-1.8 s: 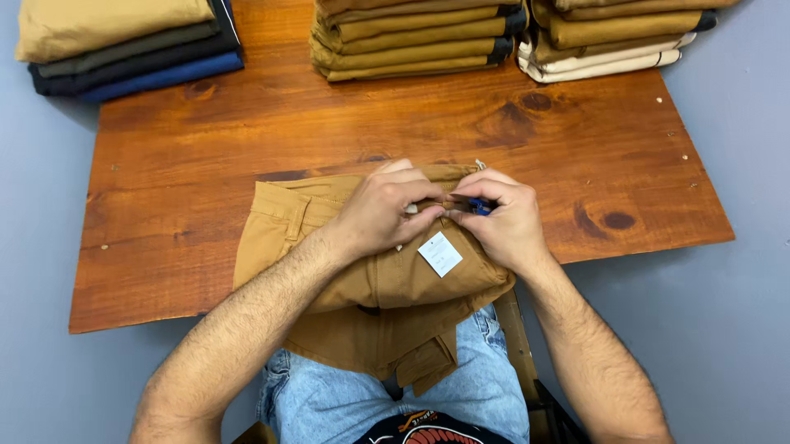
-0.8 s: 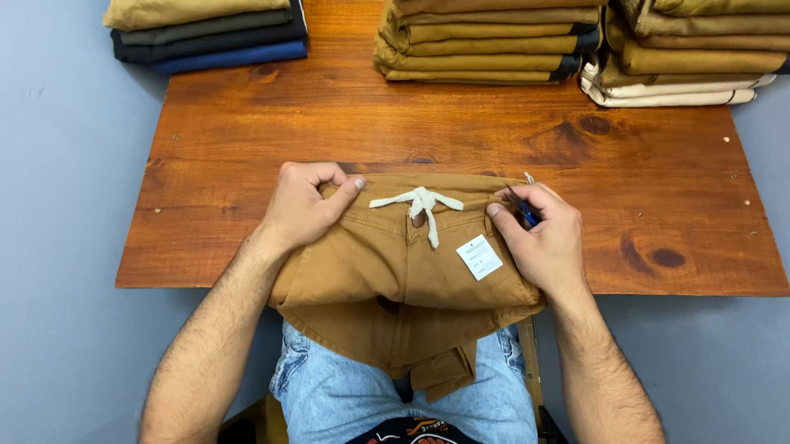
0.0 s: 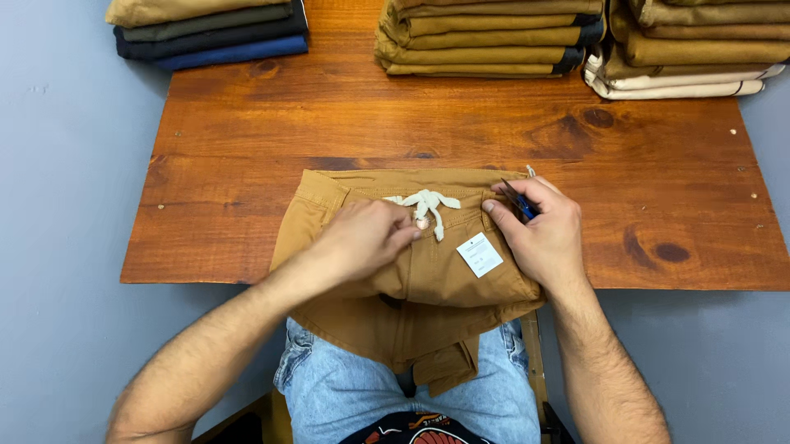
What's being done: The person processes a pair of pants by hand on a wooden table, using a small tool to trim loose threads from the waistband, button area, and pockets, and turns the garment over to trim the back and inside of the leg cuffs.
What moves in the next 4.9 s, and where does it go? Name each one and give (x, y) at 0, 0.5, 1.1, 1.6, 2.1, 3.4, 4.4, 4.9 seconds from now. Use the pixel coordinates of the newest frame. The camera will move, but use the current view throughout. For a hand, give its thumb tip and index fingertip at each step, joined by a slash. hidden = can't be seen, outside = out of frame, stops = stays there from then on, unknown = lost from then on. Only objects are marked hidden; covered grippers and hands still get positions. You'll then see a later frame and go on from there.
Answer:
blue-handled thread snips: (520, 202) (519, 202) (518, 201) (519, 203) (519, 201) (512, 213) (469, 247) (470, 246)
left hand: (418, 237)/(403, 253) (404, 250)/(402, 252) (408, 244)/(402, 246) (393, 227)/(390, 232) (401, 251)/(404, 250) (441, 234)/(439, 227) (446, 235)/(436, 227) (413, 230)/(421, 227)
right hand: (489, 208)/(495, 192) (490, 209)/(495, 194) (490, 209)/(495, 193) (488, 208)/(494, 193) (489, 207)/(495, 193) (483, 228)/(491, 195) (457, 248)/(469, 247) (441, 261)/(445, 231)

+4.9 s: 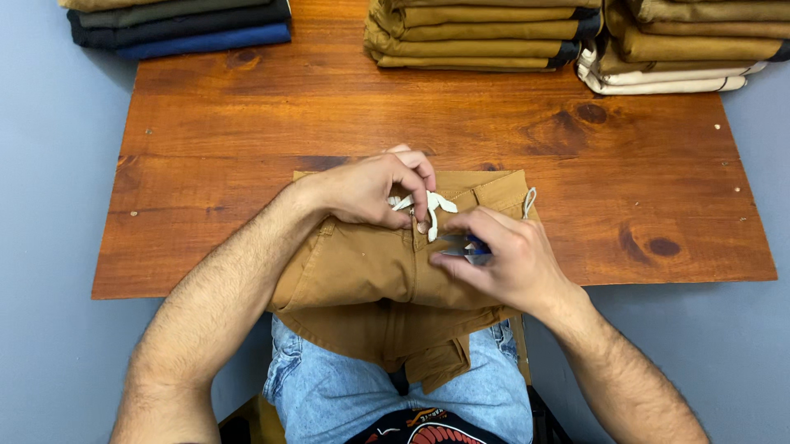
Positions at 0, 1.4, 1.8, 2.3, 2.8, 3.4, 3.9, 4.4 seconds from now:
blue-handled thread snips: (472, 249) (459, 237) (460, 237) (473, 226) (477, 215) (435, 227) stops
left hand: (410, 232)/(419, 229) (437, 235)/(438, 230) (438, 235)/(437, 229) (414, 222)/(432, 209) (423, 242)/(445, 202) (417, 247)/(416, 243) stops
right hand: (442, 264)/(446, 234) (450, 245)/(464, 245) (450, 246)/(467, 245) (453, 242)/(474, 234) (463, 226)/(478, 224) (430, 239)/(440, 227) (435, 234)/(455, 235) (437, 230)/(455, 233)

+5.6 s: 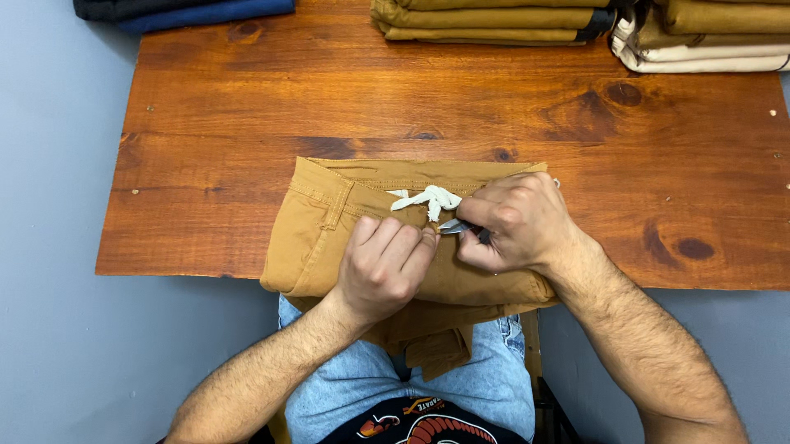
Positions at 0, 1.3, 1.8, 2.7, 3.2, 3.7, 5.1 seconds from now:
tan jogger pants: (426, 259) (433, 263) (423, 267) (325, 310) outside outside (433, 216)
blue-handled thread snips: (462, 228) (459, 229) (541, 160) (455, 254) (404, 308) (456, 322) (601, 141)
left hand: (427, 236)/(429, 248) (426, 233)/(427, 249) (423, 217)/(424, 219) (385, 363)/(397, 340) outside/(233, 423) outside (301, 89)/(292, 129)
right hand: (456, 238)/(475, 230) (454, 236)/(474, 233) (506, 167)/(532, 173) outside (371, 266)/(335, 308) (406, 363)/(410, 355) (571, 134)/(602, 159)

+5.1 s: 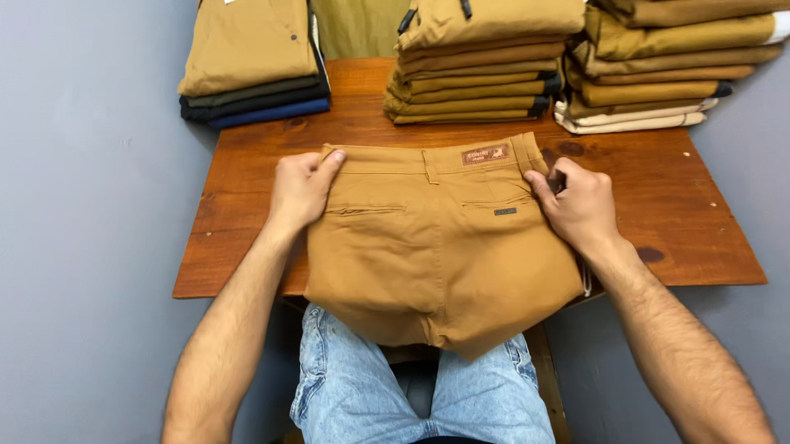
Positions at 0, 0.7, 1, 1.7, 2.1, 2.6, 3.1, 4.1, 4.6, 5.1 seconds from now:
tan jogger pants: (438, 247) (437, 247) (439, 247) (440, 257) (442, 260) (424, 282) (422, 288) (440, 264) (459, 257) (461, 269)
blue-handled thread snips: (557, 183) (562, 182) (564, 182) (546, 191) (528, 198) (439, 440) (525, 284) (539, 314) (545, 329) (508, 363)
left hand: (338, 159)/(329, 187) (344, 171)/(343, 177) (342, 176)/(341, 176) (231, 313)/(238, 321) (372, 332)/(352, 312) (319, 364)/(336, 326) (319, 316)/(290, 244) (397, 348)/(406, 340) (395, 266)/(371, 246) (453, 400)/(438, 338)
right hand: (534, 180)/(560, 195) (533, 183)/(566, 200) (532, 183)/(564, 200) (526, 189)/(551, 198) (525, 201)/(534, 198) outside/(442, 442) (457, 285)/(500, 314) (506, 205)/(519, 231) (481, 330)/(530, 355) (446, 399)/(505, 388)

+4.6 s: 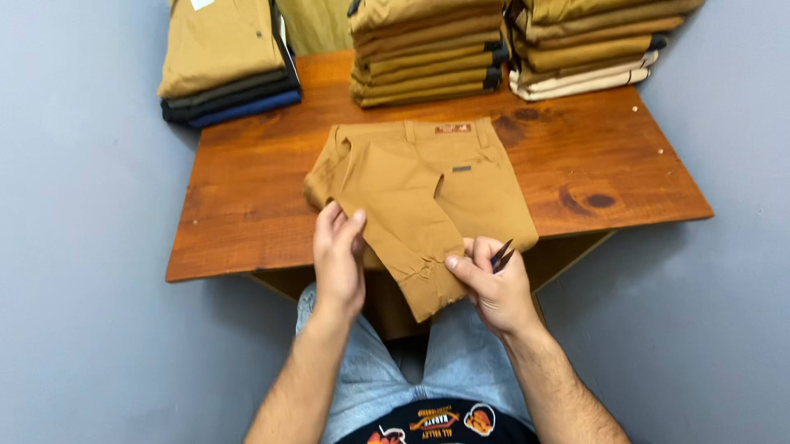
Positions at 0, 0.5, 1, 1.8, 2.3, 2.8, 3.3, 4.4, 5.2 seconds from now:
tan jogger pants: (420, 203) (416, 206) (417, 210) (402, 216) (402, 216) (401, 198) stops
blue-handled thread snips: (501, 258) (466, 286) (441, 307) (469, 336) (438, 338) (460, 248) (421, 331) (434, 277) (402, 287)
left hand: (363, 218)/(343, 204) (415, 318)/(400, 269) (389, 308)/(382, 297) (363, 318)/(365, 315) (376, 317)/(353, 312) (372, 286)/(375, 298) (377, 290)/(374, 282) (378, 294)/(386, 302) (386, 293)/(380, 285)
right hand: (444, 266)/(490, 283) (413, 323)/(465, 308) (416, 301)/(440, 320) (428, 310)/(459, 339) (389, 328)/(441, 344) (426, 265)/(454, 275) (374, 304)/(414, 327) (394, 285)/(395, 282) (403, 301)/(402, 314)

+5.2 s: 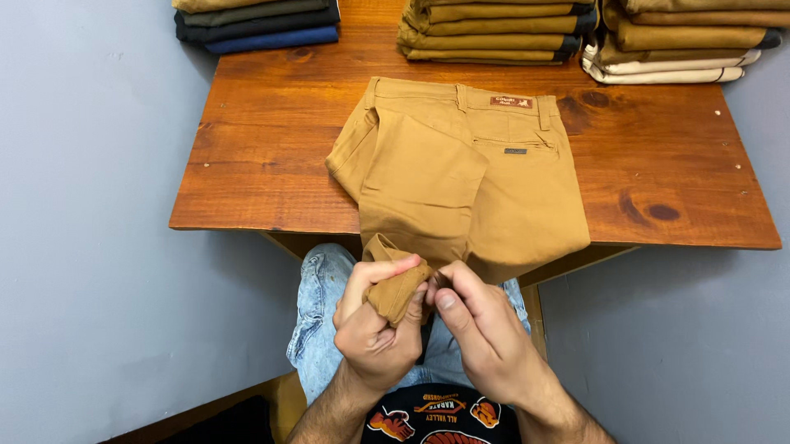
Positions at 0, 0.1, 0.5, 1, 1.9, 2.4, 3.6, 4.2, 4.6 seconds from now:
blue-handled thread snips: (439, 282) (439, 287) (437, 288) (435, 289) (465, 327) (467, 329) (535, 281) (549, 277) (601, 292)
left hand: (423, 289)/(417, 278) (427, 293)/(419, 277) (428, 299)/(421, 285) (423, 298)/(418, 285) (409, 339)/(407, 346) (412, 347)/(420, 344) (408, 337)/(372, 339) (367, 306)/(343, 311) (494, 364)/(485, 304)
right hand: (441, 300)/(433, 310) (438, 302)/(436, 316) (433, 304)/(440, 322) (436, 300)/(432, 319) (463, 337)/(482, 344) (470, 343)/(495, 347) (487, 288)/(534, 299) (517, 271)/(547, 297) (538, 277)/(576, 315)

